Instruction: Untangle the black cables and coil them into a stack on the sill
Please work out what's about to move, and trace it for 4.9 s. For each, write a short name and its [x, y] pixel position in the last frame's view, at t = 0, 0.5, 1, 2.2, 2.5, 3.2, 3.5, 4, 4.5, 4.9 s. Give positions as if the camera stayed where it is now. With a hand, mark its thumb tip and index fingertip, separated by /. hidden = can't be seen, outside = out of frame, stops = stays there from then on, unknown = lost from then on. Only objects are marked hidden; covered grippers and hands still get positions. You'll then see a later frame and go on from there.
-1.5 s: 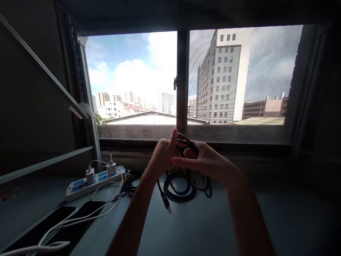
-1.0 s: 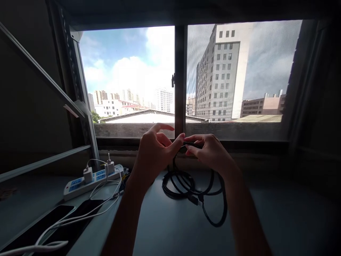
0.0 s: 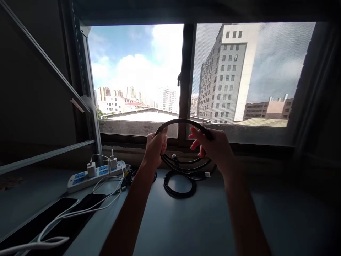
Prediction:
black HDMI cable: [185, 148] [193, 149] [187, 135] [200, 135] [193, 137] [186, 143] [185, 146] [189, 152] [184, 153] [187, 157]
left hand: [172, 126]/[162, 144] [179, 134]/[166, 147] [172, 130]/[159, 145] [186, 137]/[189, 146] [179, 132]/[178, 140] [176, 136]/[162, 145] [172, 128]/[164, 142] [177, 131]/[179, 143] [174, 128]/[176, 143] [181, 128]/[179, 148]
right hand: [190, 130]/[192, 140] [196, 131]/[202, 145] [199, 126]/[202, 131] [211, 127]/[222, 144] [205, 127]/[211, 122] [194, 129]/[196, 119] [198, 127]/[197, 120] [195, 131]/[190, 127] [180, 134]/[182, 128] [182, 133]/[185, 128]

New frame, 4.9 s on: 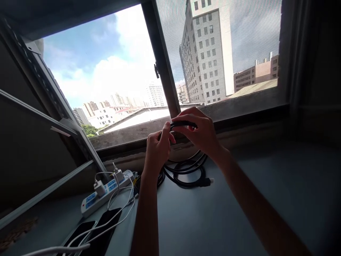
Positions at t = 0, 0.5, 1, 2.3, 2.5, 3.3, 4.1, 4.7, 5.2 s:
black HDMI cable: [184, 151] [188, 149] [186, 153] [187, 163] [185, 159] [189, 142] [168, 152] [179, 162] [190, 169]
left hand: [169, 123]/[174, 144] [175, 122]/[173, 146] [173, 123]/[170, 148] [165, 120]/[164, 146] [160, 120]/[164, 144] [170, 121]/[177, 129] [170, 131]/[150, 153] [173, 140]/[167, 148] unknown
right hand: [172, 127]/[173, 121] [174, 128]/[183, 130] [172, 129]/[192, 138] [177, 139]/[174, 126] [174, 135]/[169, 125] [193, 114]/[192, 111] [180, 130]/[182, 130] [186, 150]/[191, 155] [195, 162]/[200, 165]

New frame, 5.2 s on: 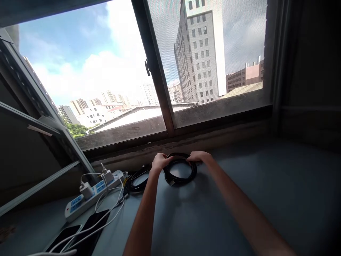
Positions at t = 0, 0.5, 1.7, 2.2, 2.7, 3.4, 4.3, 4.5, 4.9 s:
black HDMI cable: [139, 178] [139, 178] [139, 178] [139, 178] [140, 178] [118, 151] [134, 136] [114, 141] [122, 146]
right hand: [186, 160]/[191, 164] [186, 161]/[191, 163] [187, 155]/[191, 156] [176, 134]/[178, 137] [175, 128]/[176, 133] [158, 138]/[165, 149] [200, 94]/[187, 98] [191, 107]/[179, 101] [178, 119]/[179, 109]

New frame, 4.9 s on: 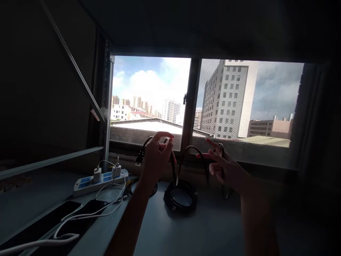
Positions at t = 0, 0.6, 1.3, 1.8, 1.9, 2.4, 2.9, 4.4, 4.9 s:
black HDMI cable: [186, 156] [184, 161] [183, 160] [189, 160] [190, 158] [189, 158] [196, 155] [190, 158] [180, 166]
left hand: [174, 140]/[175, 139] [186, 145]/[185, 141] [170, 150]/[170, 146] [166, 149]/[165, 153] [168, 146]/[167, 149] [173, 141]/[164, 133] [181, 148]/[170, 137] [178, 144]/[182, 141] [180, 144]/[185, 151]
right hand: [207, 149]/[206, 140] [191, 154]/[186, 148] [201, 144]/[202, 139] [207, 144]/[207, 139] [206, 144]/[206, 139] [195, 153]/[194, 147] [189, 154]/[191, 161] [222, 146]/[224, 146] unknown

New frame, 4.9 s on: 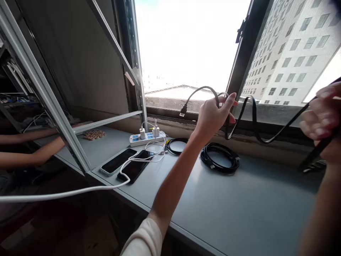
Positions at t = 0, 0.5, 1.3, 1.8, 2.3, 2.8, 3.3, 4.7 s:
black HDMI cable: [250, 117] [240, 119] [239, 107] [261, 121] [254, 130] [252, 136] [266, 124] [268, 108]
left hand: [238, 93]/[239, 106] [237, 86]/[240, 104] [207, 74]/[213, 92] [247, 86]/[250, 113] [258, 102]/[250, 141] [256, 105]/[244, 138] [261, 125]/[257, 93] [256, 117]/[254, 127]

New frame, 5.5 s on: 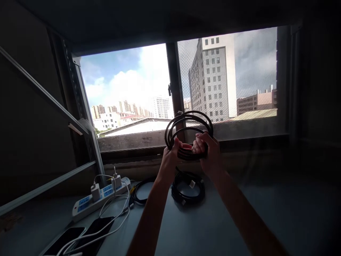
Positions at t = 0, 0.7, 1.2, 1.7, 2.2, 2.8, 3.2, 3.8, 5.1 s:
black HDMI cable: [189, 137] [187, 142] [192, 145] [188, 152] [183, 152] [181, 152] [185, 155] [189, 152] [190, 183]
left hand: [180, 137]/[187, 146] [172, 143]/[175, 140] [184, 140]/[184, 145] [183, 139]/[182, 140] [180, 141]/[180, 142] [170, 133]/[168, 152] [167, 134]/[166, 154] [173, 134]/[168, 153] [184, 178]/[181, 174]
right hand: [198, 136]/[205, 144] [185, 139]/[186, 123] [192, 133]/[192, 128] [189, 134]/[191, 132] [185, 139]/[187, 140] [182, 142]/[198, 156] [183, 146]/[196, 158] [184, 143]/[189, 127] [191, 172]/[189, 170]

